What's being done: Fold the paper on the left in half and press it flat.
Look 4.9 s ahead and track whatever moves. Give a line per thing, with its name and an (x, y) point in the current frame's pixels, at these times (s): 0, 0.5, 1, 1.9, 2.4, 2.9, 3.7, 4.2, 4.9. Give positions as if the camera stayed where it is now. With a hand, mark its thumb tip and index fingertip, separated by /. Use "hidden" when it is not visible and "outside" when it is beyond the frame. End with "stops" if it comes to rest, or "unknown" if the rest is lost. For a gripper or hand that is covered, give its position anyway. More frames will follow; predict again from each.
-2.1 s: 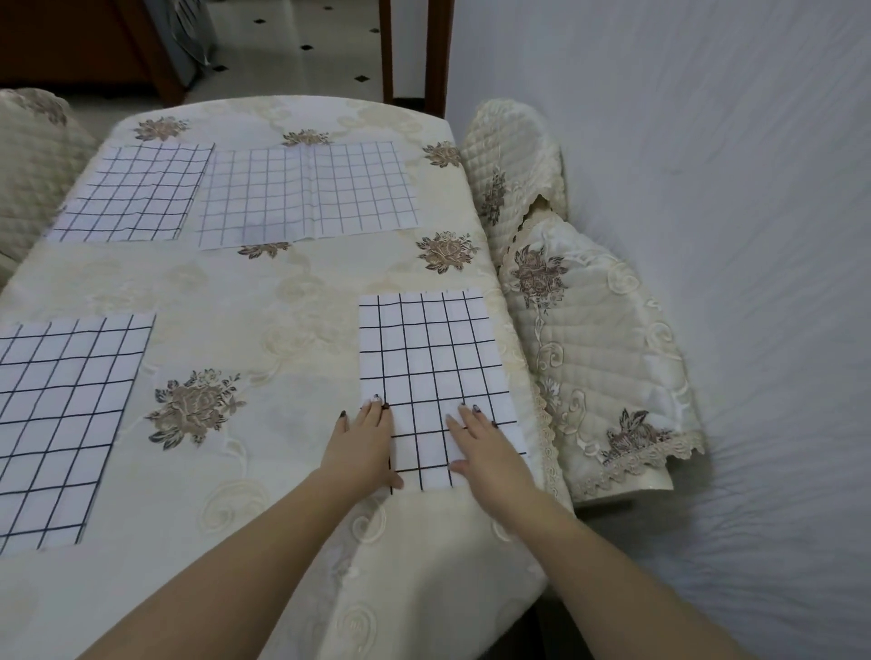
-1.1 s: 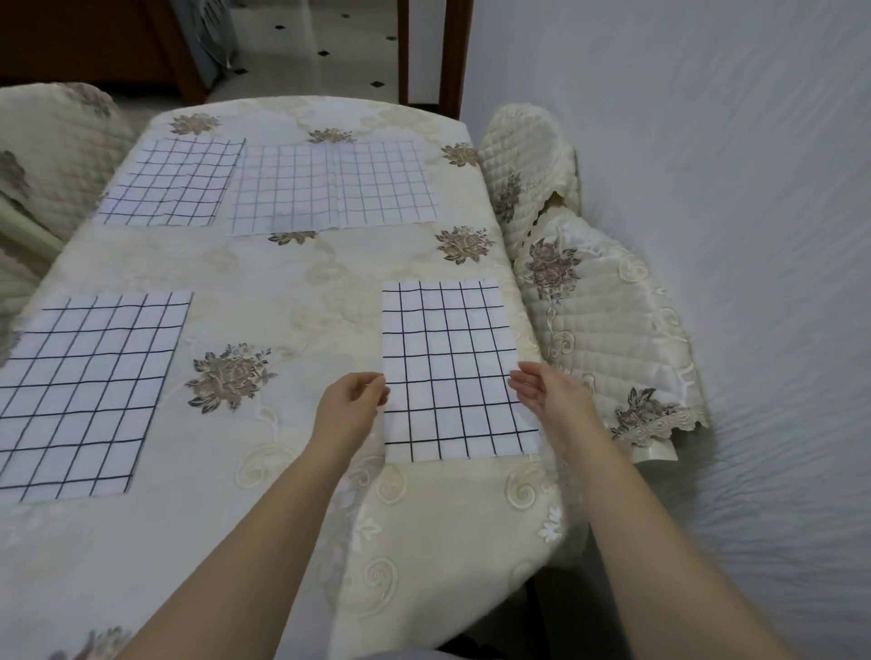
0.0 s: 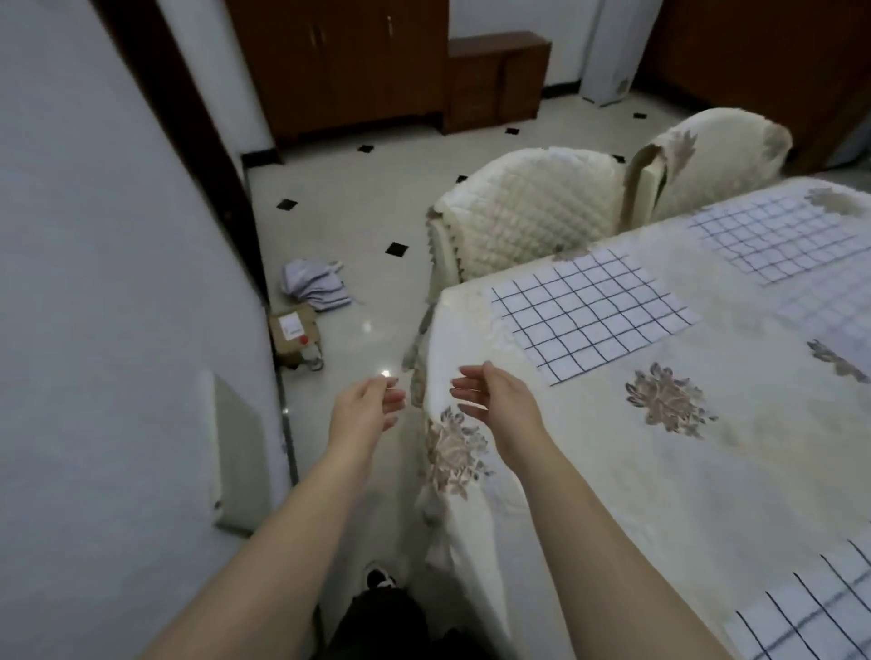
left hand: (382, 382)/(399, 382) (302, 338)/(316, 338) (292, 249)/(305, 251) (373, 133)/(379, 134) (446, 118)/(451, 121) (522, 87)/(526, 91) (646, 78)/(652, 79) (724, 87)/(730, 90) (856, 110)/(858, 115)
right hand: (488, 365)/(458, 376) (389, 312)/(368, 326) (366, 235)/(349, 243) (434, 135)/(421, 138) (489, 131)/(478, 132) (556, 101)/(546, 100) (685, 100)/(675, 99) (755, 111)/(745, 109) outside/(867, 133)

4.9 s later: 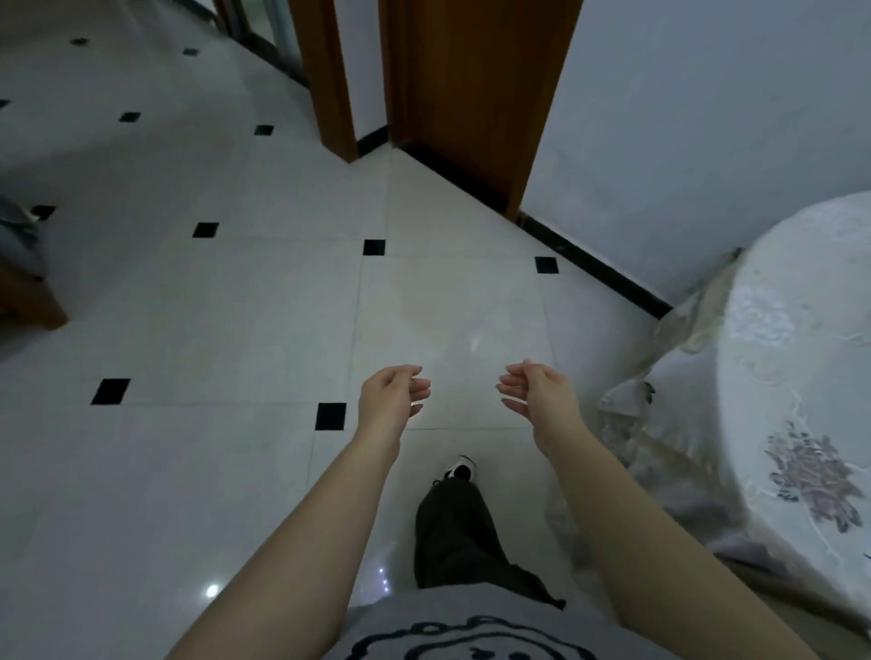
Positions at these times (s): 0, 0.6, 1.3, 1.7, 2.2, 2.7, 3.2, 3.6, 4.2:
left hand: (406, 376)/(420, 372) (527, 208)/(537, 212) (647, 143)/(653, 146) (734, 143)/(741, 147) outside outside outside outside outside
right hand: (526, 365)/(505, 373) (623, 248)/(605, 247) (707, 189)/(690, 184) (782, 175)/(770, 173) outside outside outside outside outside

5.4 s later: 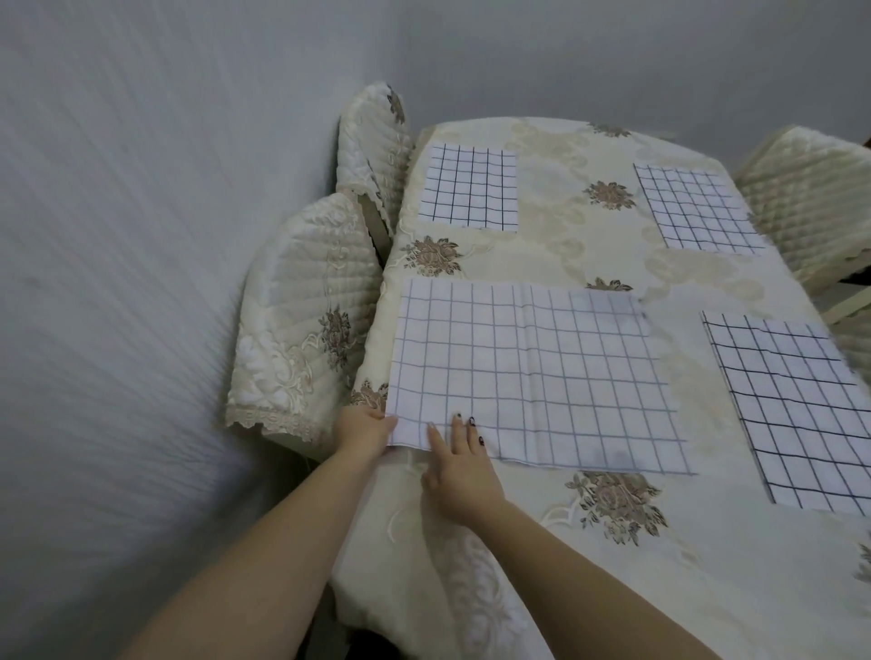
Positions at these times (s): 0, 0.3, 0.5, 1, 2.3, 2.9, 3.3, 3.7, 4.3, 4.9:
white grid-patterned paper: (531, 370) (526, 372) (527, 372) (535, 370) (507, 370) (480, 368) (459, 369) (459, 370) (455, 363) (459, 370)
left hand: (396, 420)/(393, 424) (389, 416)/(386, 421) (385, 403)/(380, 412) (568, 411)/(555, 394) (569, 396)/(576, 402) (453, 393)/(463, 400) (412, 405)/(414, 407) (405, 417)/(397, 415) (385, 400)/(381, 385) (387, 411)/(390, 402)
right hand: (428, 463)/(433, 418) (423, 460)/(426, 416) (431, 443)/(441, 400) (622, 426)/(623, 412) (577, 416)/(578, 407) (451, 424)/(450, 408) (418, 442)/(407, 418) (410, 445)/(397, 427) (509, 393)/(510, 374) (531, 428)/(542, 433)

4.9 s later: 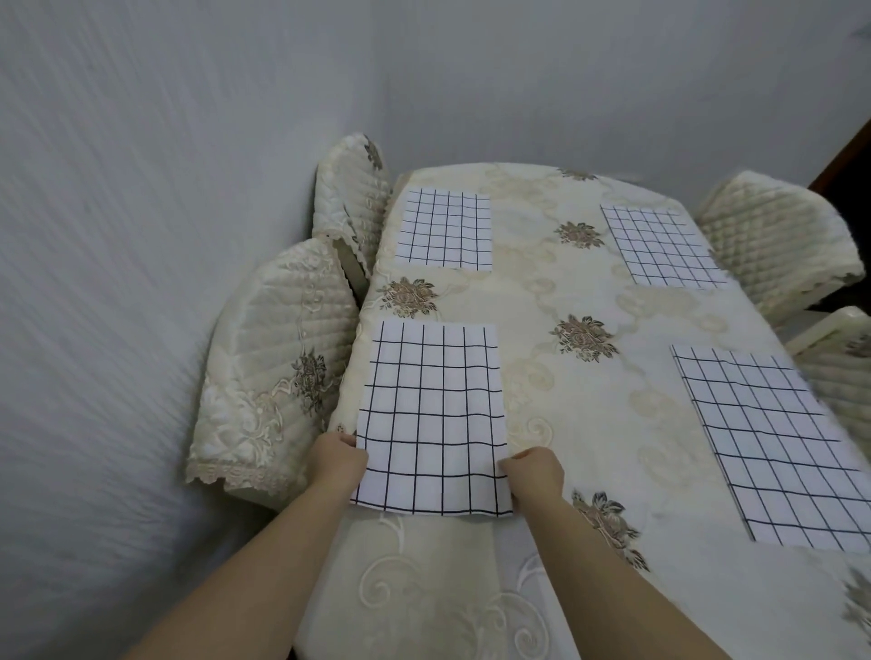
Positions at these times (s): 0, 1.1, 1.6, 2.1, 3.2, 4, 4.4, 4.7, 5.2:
left hand: (361, 457)/(364, 447) (359, 438)/(355, 425) (441, 439)/(448, 418) (410, 470)/(404, 418) (448, 419)/(449, 381) (458, 355)/(460, 322) (449, 353)/(451, 324) (412, 342)/(406, 320) (416, 364)/(412, 339)
right hand: (508, 471)/(518, 476) (508, 448)/(512, 455) (454, 444)/(449, 422) (467, 469)/(476, 422) (473, 407)/(470, 386) (468, 346)/(466, 333) (467, 343)/(465, 325) (474, 346)/(468, 334) (454, 369)/(456, 352)

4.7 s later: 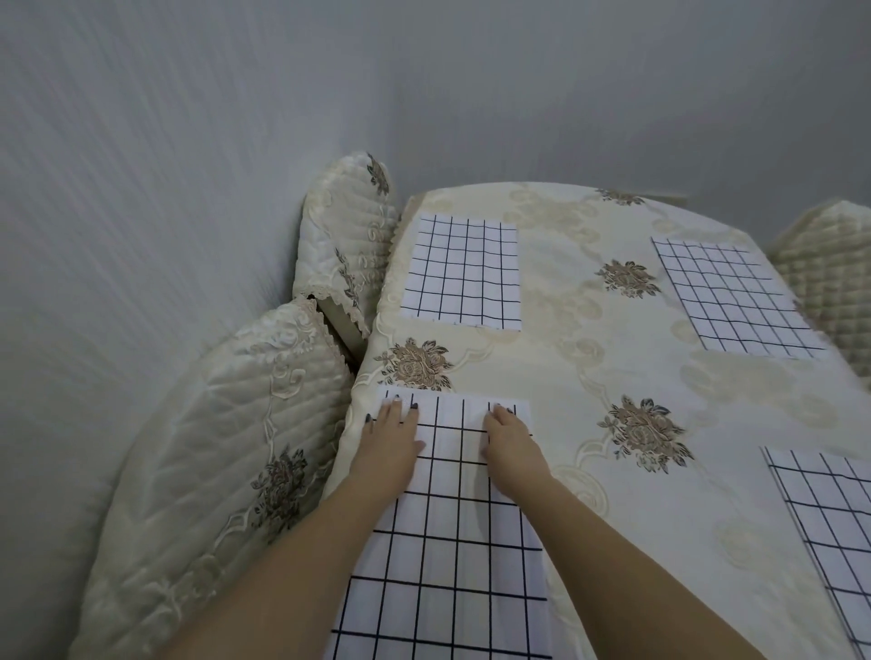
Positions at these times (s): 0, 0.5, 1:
left hand: (418, 436)/(411, 401) (422, 479)/(418, 437) (403, 607)/(394, 541)
right hand: (499, 442)/(491, 421) (473, 487)/(476, 456) (496, 621)/(492, 567)

